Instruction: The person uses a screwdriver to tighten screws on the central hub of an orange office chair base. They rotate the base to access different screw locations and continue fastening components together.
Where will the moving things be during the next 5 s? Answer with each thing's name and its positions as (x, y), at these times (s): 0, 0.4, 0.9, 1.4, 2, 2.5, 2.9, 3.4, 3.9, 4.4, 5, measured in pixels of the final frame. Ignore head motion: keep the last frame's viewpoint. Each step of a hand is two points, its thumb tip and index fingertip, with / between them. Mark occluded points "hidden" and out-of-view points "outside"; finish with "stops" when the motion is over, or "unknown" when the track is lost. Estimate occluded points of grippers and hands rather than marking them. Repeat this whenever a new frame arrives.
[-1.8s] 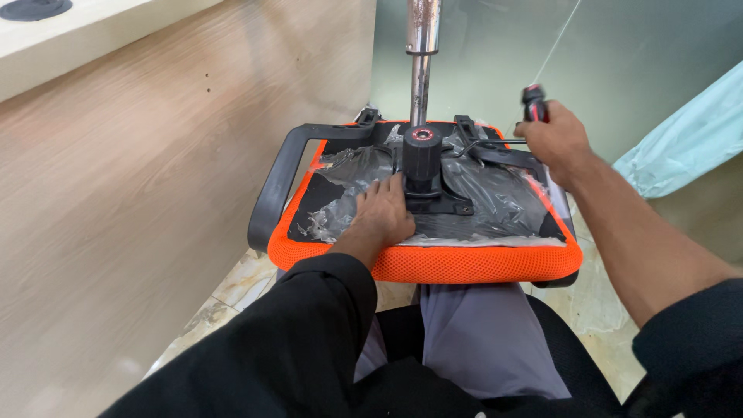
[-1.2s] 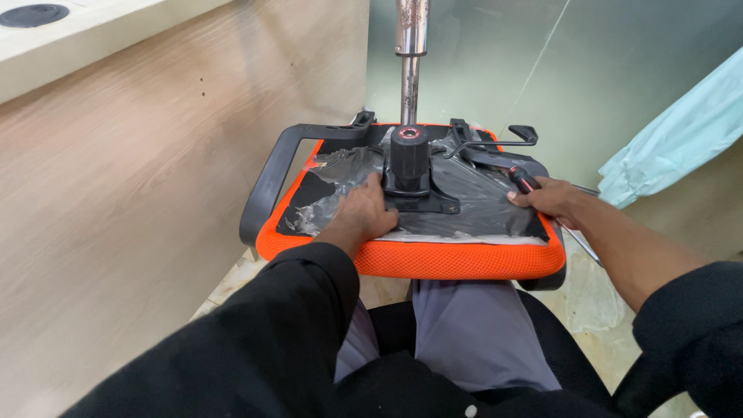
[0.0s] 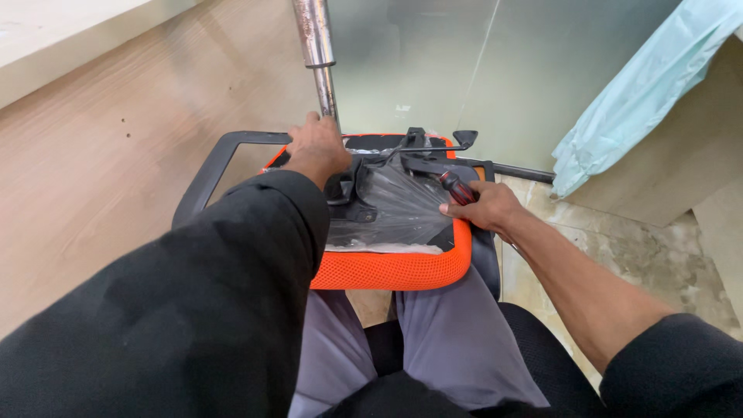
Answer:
orange office chair: (358, 194) (357, 189) (352, 182) (346, 175) (346, 168) (351, 176) (350, 173) (344, 159) (346, 162) (340, 161) (342, 171)
red and black screwdriver: (474, 204) (504, 208) (497, 192) (497, 186) (500, 182) (525, 175) (561, 3) outside (427, 36) (451, 41) (441, 42)
left hand: (343, 158)/(330, 133) (352, 156)/(333, 129) (342, 149)/(320, 124) (320, 149)/(294, 128) (424, 132)/(427, 119) (447, 114)/(436, 126) (446, 119)/(436, 127) (439, 106)/(438, 103) (443, 105)/(410, 85) (432, 107)/(425, 103) (424, 114)/(410, 118)
right hand: (444, 212)/(465, 206) (475, 186)/(483, 193) (469, 185)/(481, 177) (468, 185)/(482, 172) (471, 189)/(477, 177) (491, 174)/(491, 174) outside outside (416, 32)/(433, 14) (436, 32)/(458, 27) (431, 36)/(455, 23)

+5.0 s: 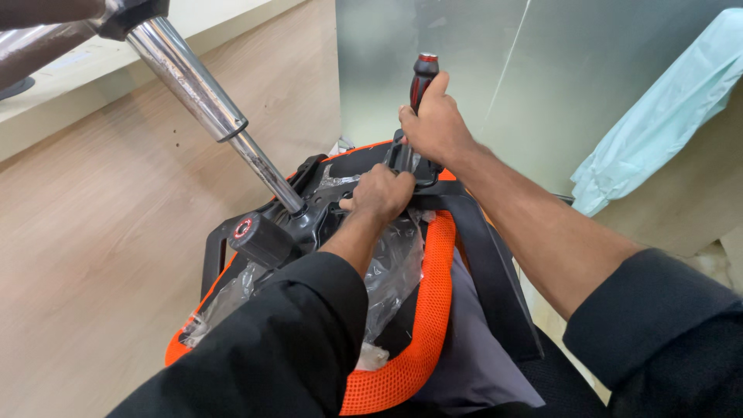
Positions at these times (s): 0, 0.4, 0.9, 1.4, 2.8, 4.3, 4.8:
orange office chair: (322, 238) (324, 217) (321, 226) (319, 222) (320, 227) (322, 222) (320, 218)
red and black screwdriver: (417, 110) (421, 110) (423, 105) (418, 90) (418, 106) (427, 106) (433, 110)
left hand: (403, 181)/(393, 180) (407, 183)/(404, 193) (408, 173)/(395, 179) (415, 182)/(400, 188) (419, 180)/(408, 185) (418, 178)/(410, 173) (425, 173)/(412, 179)
right hand: (406, 106)/(430, 92) (406, 108)/(428, 89) (407, 99)/(429, 84) (400, 88)/(419, 75) (408, 90)/(415, 57) (411, 94)/(427, 42) (417, 86)/(437, 47)

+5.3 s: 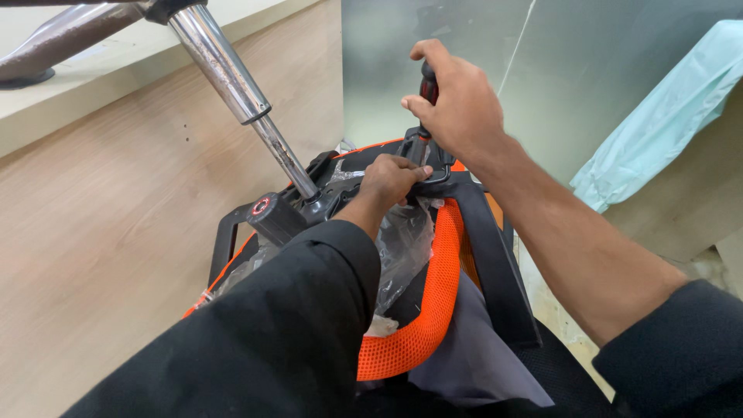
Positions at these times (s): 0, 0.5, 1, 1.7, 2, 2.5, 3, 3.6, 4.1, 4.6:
red and black screwdriver: (426, 114) (424, 117) (419, 112) (411, 102) (420, 104) (416, 104) (441, 113) (435, 106) (407, 112) (425, 112)
left hand: (431, 170)/(419, 176) (428, 170)/(416, 174) (425, 158)/(412, 171) (413, 151)/(406, 155) (417, 157)/(408, 159) (423, 167)/(410, 175) (426, 179)/(413, 180) (429, 176)/(414, 180) (424, 182)/(418, 171) (424, 181)/(418, 175)
right hand: (405, 102)/(415, 55) (411, 105)/(410, 57) (417, 102)/(403, 49) (395, 97)/(400, 45) (412, 104)/(399, 46) (395, 103)/(400, 42) (414, 123)/(433, 92) (421, 124)/(426, 106) (398, 131)/(400, 102) (419, 131)/(413, 106)

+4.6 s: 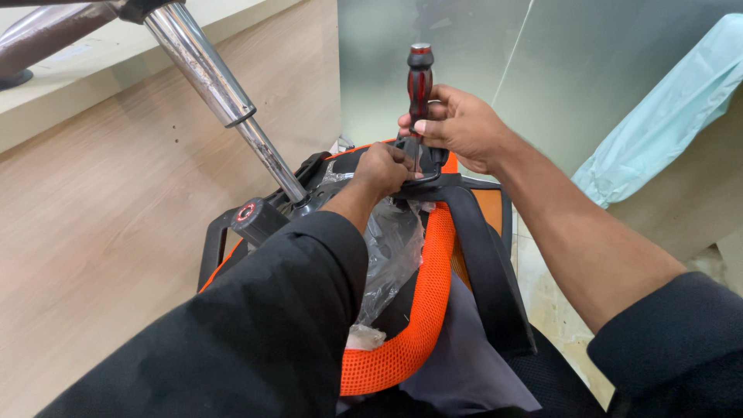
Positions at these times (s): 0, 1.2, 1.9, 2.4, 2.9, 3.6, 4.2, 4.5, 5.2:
red and black screwdriver: (419, 107) (399, 122) (398, 120) (395, 123) (398, 125) (396, 123) (405, 121) (411, 120) (414, 124)
left hand: (420, 177)/(415, 171) (428, 165)/(417, 169) (425, 162)/(413, 164) (421, 170)/(415, 169) (418, 170)/(417, 167) (422, 162)/(415, 166) (421, 163)/(418, 162) (421, 165)/(420, 167) (418, 171)/(417, 173)
right hand: (414, 126)/(407, 101) (403, 152)/(398, 126) (406, 150)/(405, 123) (398, 148)/(394, 117) (404, 155)/(388, 133) (399, 152)/(400, 141) (402, 156)/(405, 139) (406, 153)/(400, 136) (410, 158)/(403, 140)

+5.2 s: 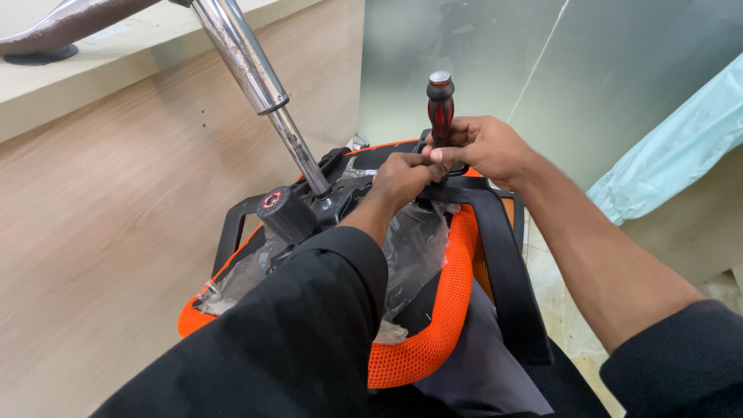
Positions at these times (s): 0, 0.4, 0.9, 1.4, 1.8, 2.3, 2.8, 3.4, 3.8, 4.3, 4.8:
red and black screwdriver: (441, 124) (440, 121) (429, 121) (426, 125) (425, 122) (426, 125) (436, 127) (435, 126) (434, 126) (437, 123) (423, 123)
right hand: (434, 159)/(428, 140) (440, 154)/(427, 138) (434, 150)/(423, 140) (430, 158)/(427, 139) (420, 157)/(435, 139) (417, 163)/(432, 144) (430, 157)/(430, 140) (427, 159)/(428, 142) (431, 158)/(422, 137) (434, 155)/(425, 135) (427, 153)/(420, 132)

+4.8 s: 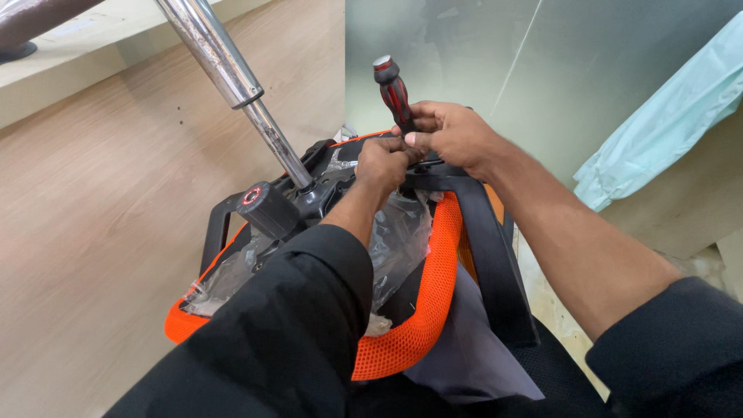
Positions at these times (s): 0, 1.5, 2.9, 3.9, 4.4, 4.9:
right hand: (407, 140)/(398, 119) (396, 144)/(406, 117) (393, 147)/(407, 125) (397, 142)/(399, 121) (398, 137)/(398, 121) (397, 132)/(392, 131)

